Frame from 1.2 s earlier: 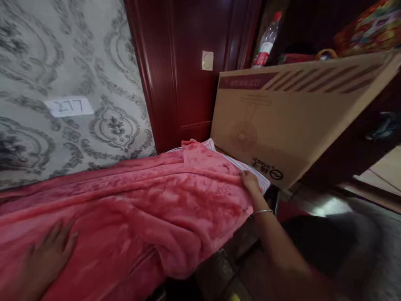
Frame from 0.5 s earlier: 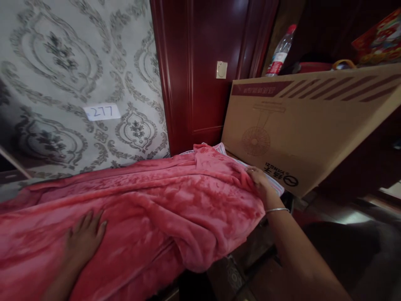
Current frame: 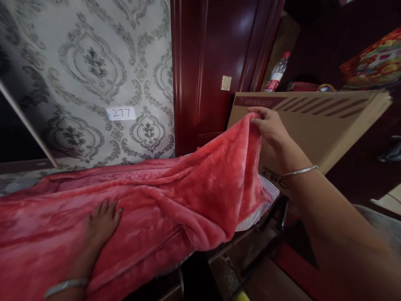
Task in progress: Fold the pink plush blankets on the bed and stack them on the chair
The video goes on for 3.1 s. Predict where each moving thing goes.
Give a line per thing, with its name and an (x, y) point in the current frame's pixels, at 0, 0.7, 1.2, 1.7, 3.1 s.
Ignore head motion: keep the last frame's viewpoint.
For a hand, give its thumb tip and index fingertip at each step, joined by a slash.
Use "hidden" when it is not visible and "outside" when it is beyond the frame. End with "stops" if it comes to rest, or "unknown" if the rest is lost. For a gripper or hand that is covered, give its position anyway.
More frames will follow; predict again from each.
pink plush blanket: (132, 216) (95, 229) (125, 230) (133, 223) (130, 231)
left hand: (117, 210)/(115, 201) (124, 232)/(127, 225) (196, 214)/(203, 211) unknown
right hand: (249, 120)/(247, 112) (137, 259)/(123, 232) (226, 209)/(227, 197) (237, 218)/(234, 218) (241, 184)/(244, 182)

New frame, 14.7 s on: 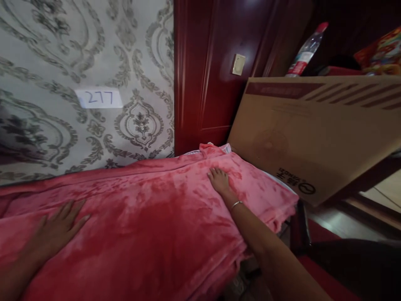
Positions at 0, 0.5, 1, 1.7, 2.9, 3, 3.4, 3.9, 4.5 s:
pink plush blanket: (141, 230) (141, 230) (141, 230) (137, 243) (138, 263) (137, 263) (114, 278) (136, 284) (136, 284)
right hand: (209, 173)/(210, 169) (240, 177)/(241, 171) (249, 186)/(250, 180) (286, 198)/(287, 193) (244, 246)/(233, 231) (248, 241)/(236, 228) (253, 237)/(240, 226) (248, 220)/(245, 204) (202, 236)/(198, 215)

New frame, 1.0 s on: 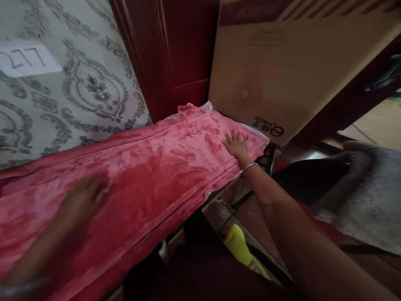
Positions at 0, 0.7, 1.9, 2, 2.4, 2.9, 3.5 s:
pink plush blanket: (128, 192) (117, 198) (119, 209) (117, 209) (97, 219) (108, 217) (108, 217)
left hand: (107, 189)/(106, 185) (165, 216)/(168, 209) (120, 260)/(124, 246) (113, 265)/(117, 250) (108, 264)/(114, 251) (143, 225)/(136, 205) (131, 223)/(120, 206)
right hand: (222, 141)/(225, 136) (253, 145)/(256, 141) (211, 186)/(203, 178) (214, 182)/(207, 175) (220, 179)/(211, 173) (217, 168)/(216, 156) (177, 186)/(173, 172)

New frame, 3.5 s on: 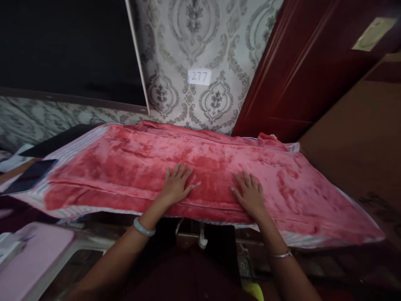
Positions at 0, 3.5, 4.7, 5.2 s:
left hand: (193, 187)/(191, 172) (70, 170)/(62, 175) unknown

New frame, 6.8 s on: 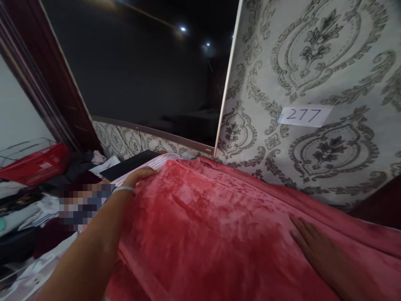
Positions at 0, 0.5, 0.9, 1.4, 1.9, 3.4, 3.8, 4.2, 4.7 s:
pink plush blanket: (269, 251) (286, 274) (313, 300) outside outside outside outside outside outside
left hand: (163, 169)/(158, 176) (152, 182)/(152, 181) unknown
right hand: (292, 237)/(288, 217) (297, 227)/(295, 214) (262, 223)/(253, 216) (236, 214)/(246, 200) (253, 197)/(261, 178) (288, 240)/(294, 214) (300, 252)/(303, 221) (298, 242)/(296, 225) (298, 207)/(294, 217)

